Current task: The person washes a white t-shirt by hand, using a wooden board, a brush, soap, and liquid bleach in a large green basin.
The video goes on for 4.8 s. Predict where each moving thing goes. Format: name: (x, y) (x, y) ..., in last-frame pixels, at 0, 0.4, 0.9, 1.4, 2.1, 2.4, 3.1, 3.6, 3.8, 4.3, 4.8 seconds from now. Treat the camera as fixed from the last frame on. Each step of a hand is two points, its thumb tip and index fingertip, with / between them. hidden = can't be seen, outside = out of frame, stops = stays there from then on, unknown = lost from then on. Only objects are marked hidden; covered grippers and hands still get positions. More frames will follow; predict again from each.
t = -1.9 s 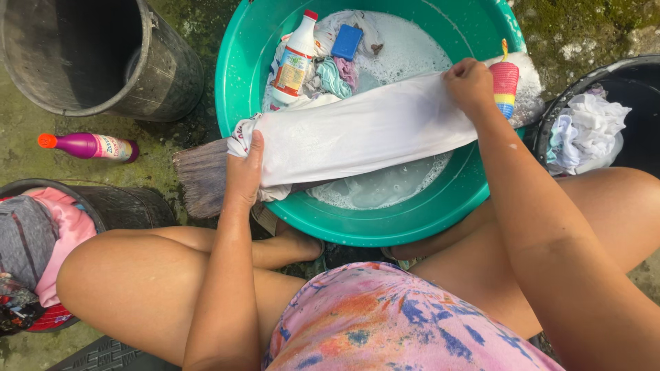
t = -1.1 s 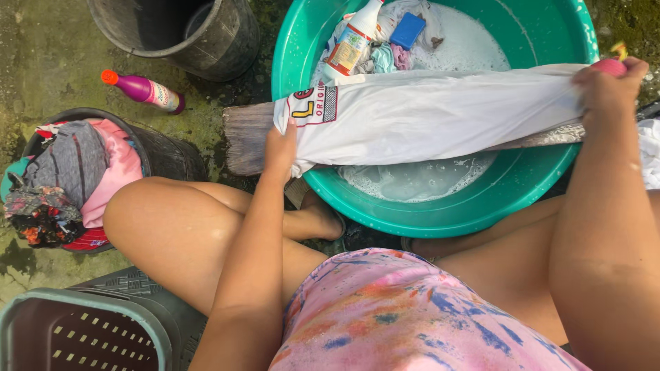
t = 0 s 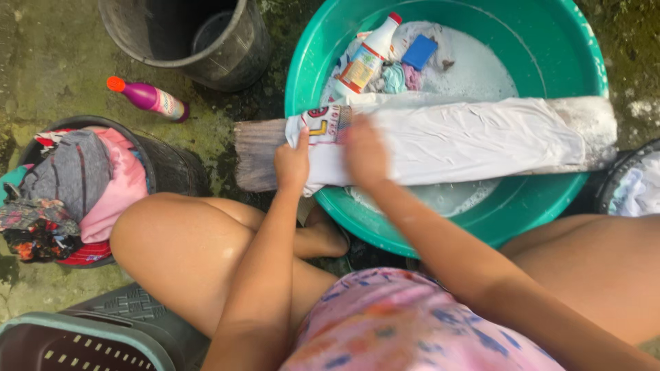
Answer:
white printed t-shirt: (433, 142) (416, 144) (438, 92) (424, 133) (421, 131) (411, 152) (423, 142) (427, 132) (438, 127) (441, 120) (436, 127)
pink, yellow and blue scrubbing sponge: (354, 136) (559, 134) outside (331, 157) (545, 112) (413, 144) (552, 125) (522, 105) (354, 123) (338, 121) (349, 149)
left hand: (303, 126)/(299, 151) (308, 132)/(300, 132) (305, 82)/(314, 77) (311, 133)/(303, 146) (332, 144)/(313, 160) (332, 145)/(333, 153) (329, 130)/(335, 150) (323, 129)/(307, 143) (326, 130)/(312, 145) (329, 132)/(316, 143) (322, 138)/(306, 153)
right hand: (373, 129)/(377, 114) (549, 119)/(593, 110) (635, 115)/(641, 108) (366, 150)/(361, 137) (511, 116)/(539, 104) (417, 145)/(423, 132) (516, 122)/(546, 104) (480, 108)/(500, 91) (349, 126)/(364, 99) (341, 131)/(351, 104) (369, 152)/(373, 139)

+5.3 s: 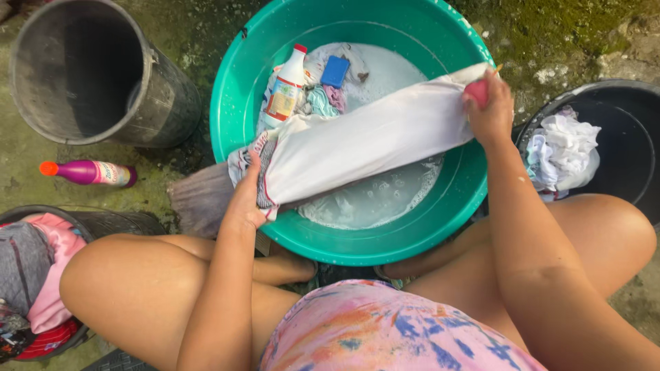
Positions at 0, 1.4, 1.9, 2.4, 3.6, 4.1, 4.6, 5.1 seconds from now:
white printed t-shirt: (356, 142) (333, 90) (319, 133) (342, 163) (350, 181) (350, 181) (363, 165) (352, 156)
pink, yellow and blue scrubbing sponge: (477, 96) (473, 113) stops
white bleach bottle with red cap: (286, 89) (254, 97) (344, 59) (486, 113) (460, 122) (434, 174) (502, 123) (483, 103)
left hand: (256, 158)/(268, 161) (267, 165)/(263, 175) (278, 168)/(266, 178) (287, 162)/(287, 169) (308, 158)/(261, 151) (401, 143)/(384, 152) (341, 134)/(327, 137) (284, 181)/(244, 164)
right hand: (466, 97)/(496, 69) (245, 116)/(257, 89) (350, 88)/(356, 37) (477, 126)/(478, 86) (451, 150)/(456, 101) (423, 193)/(431, 149) (496, 133)/(495, 93) (485, 109)/(468, 79)

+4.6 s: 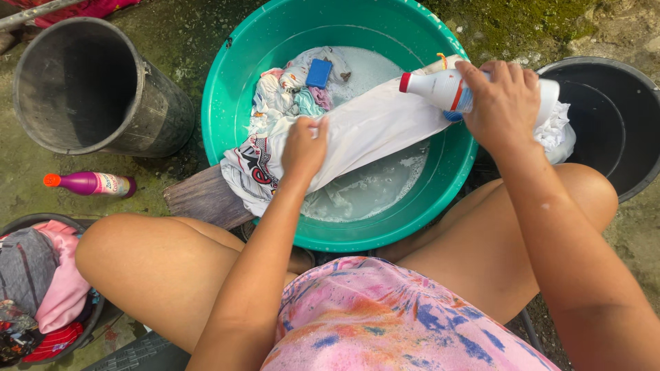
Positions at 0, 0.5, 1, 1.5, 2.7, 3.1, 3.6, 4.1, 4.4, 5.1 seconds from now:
white printed t-shirt: (345, 136) (338, 137) (337, 135) (322, 140) (282, 95) (282, 96) (278, 105) (315, 127) (332, 127) (318, 130)
white bleach bottle with red cap: (469, 92) (453, 79) (448, 96) (428, 72) (280, 94) (280, 94) (244, 91) (241, 86) stops
blue soap bar: (319, 72) (319, 72) (319, 72) (319, 72) (321, 67) (302, 72) (252, 90) (371, 105) (302, 155) (289, 95)
left hand: (328, 122)/(316, 127) (278, 173)/(240, 159) (263, 171)/(257, 167) (270, 165)/(271, 167) (273, 158)/(270, 160) (273, 158)/(271, 160) (274, 158)/(270, 160) (268, 168)/(265, 177) (268, 169)/(265, 178) (269, 163)/(267, 170)
right hand: (468, 105)/(462, 68) (458, 87)/(439, 60) (453, 109)/(432, 74) (407, 94)/(432, 47) (307, 78)/(330, 60) (283, 61)/(291, 68) (223, 86)/(226, 72) (357, 112)/(358, 93) (305, 156)/(302, 132) (394, 63)/(416, 38)

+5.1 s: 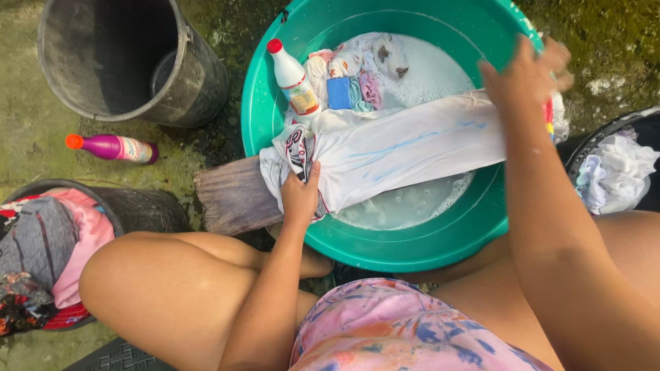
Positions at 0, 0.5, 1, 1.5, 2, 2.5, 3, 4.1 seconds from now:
white printed t-shirt: (392, 153) (407, 152) (404, 146) (411, 138) (409, 138) (404, 146) (397, 145) (388, 150)
pink, yellow and blue scrubbing sponge: (548, 115) (364, 149) (497, 199) (387, 225) (351, 157) (370, 144) (310, 131) (425, 110)
left hand: (318, 166)/(312, 171) (308, 161)/(308, 166) (327, 170)/(319, 165) (331, 165)/(324, 181) (321, 168)/(312, 171) (304, 169)/(300, 176) (308, 171)/(305, 180) (308, 177)/(302, 185)
right hand: (476, 71)/(509, 45) (376, 151)/(381, 136) (467, 200)/(484, 198) (368, 219)/(368, 214) (369, 171)/(359, 139) (371, 151)/(374, 139) (312, 146)/(312, 117) (415, 109)/(422, 93)

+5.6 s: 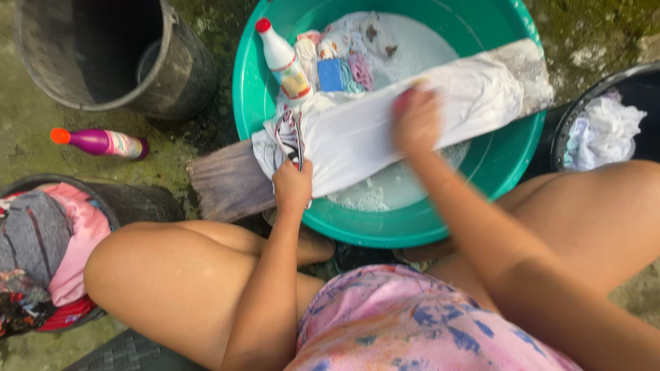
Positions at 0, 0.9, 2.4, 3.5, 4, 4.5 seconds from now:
white printed t-shirt: (382, 124) (394, 118) (387, 132) (397, 119) (399, 112) (402, 107)
pink, yellow and blue scrubbing sponge: (406, 105) (405, 49) (420, 99) (350, 82) (344, 109) (378, 114)
left hand: (306, 156)/(302, 166) (309, 158)/(303, 169) (308, 142)/(305, 141) (314, 141)/(312, 143) stops
right hand: (396, 104)/(415, 88) (369, 143)/(370, 132) (420, 112)/(421, 81) (348, 109)/(347, 80) (357, 115)/(355, 88) (378, 125)/(377, 110)

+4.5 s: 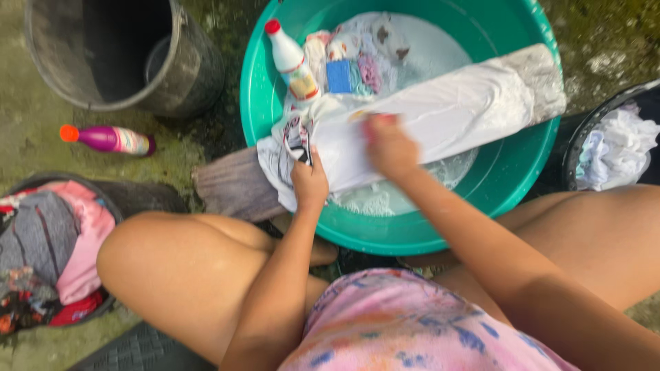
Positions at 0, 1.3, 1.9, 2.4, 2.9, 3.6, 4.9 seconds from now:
white printed t-shirt: (402, 122) (397, 132) (392, 131) (375, 147) (374, 145) (392, 128) (394, 140)
pink, yellow and blue scrubbing sponge: (378, 129) (335, 152) (514, 122) (464, 125) (473, 97) (537, 120) (331, 160)
left hand: (315, 148)/(314, 151) (311, 160)/(314, 171) (323, 134)/(328, 132) (308, 163)/(305, 171) (313, 163)/(308, 162) (311, 151)/(303, 155) (319, 169)/(314, 183)
right hand: (378, 138)/(378, 123) (354, 158)/(351, 131) (492, 124)/(511, 111) (445, 132)/(445, 115) (455, 104)/(465, 83) (523, 126)/(532, 97) (345, 166)/(341, 151)

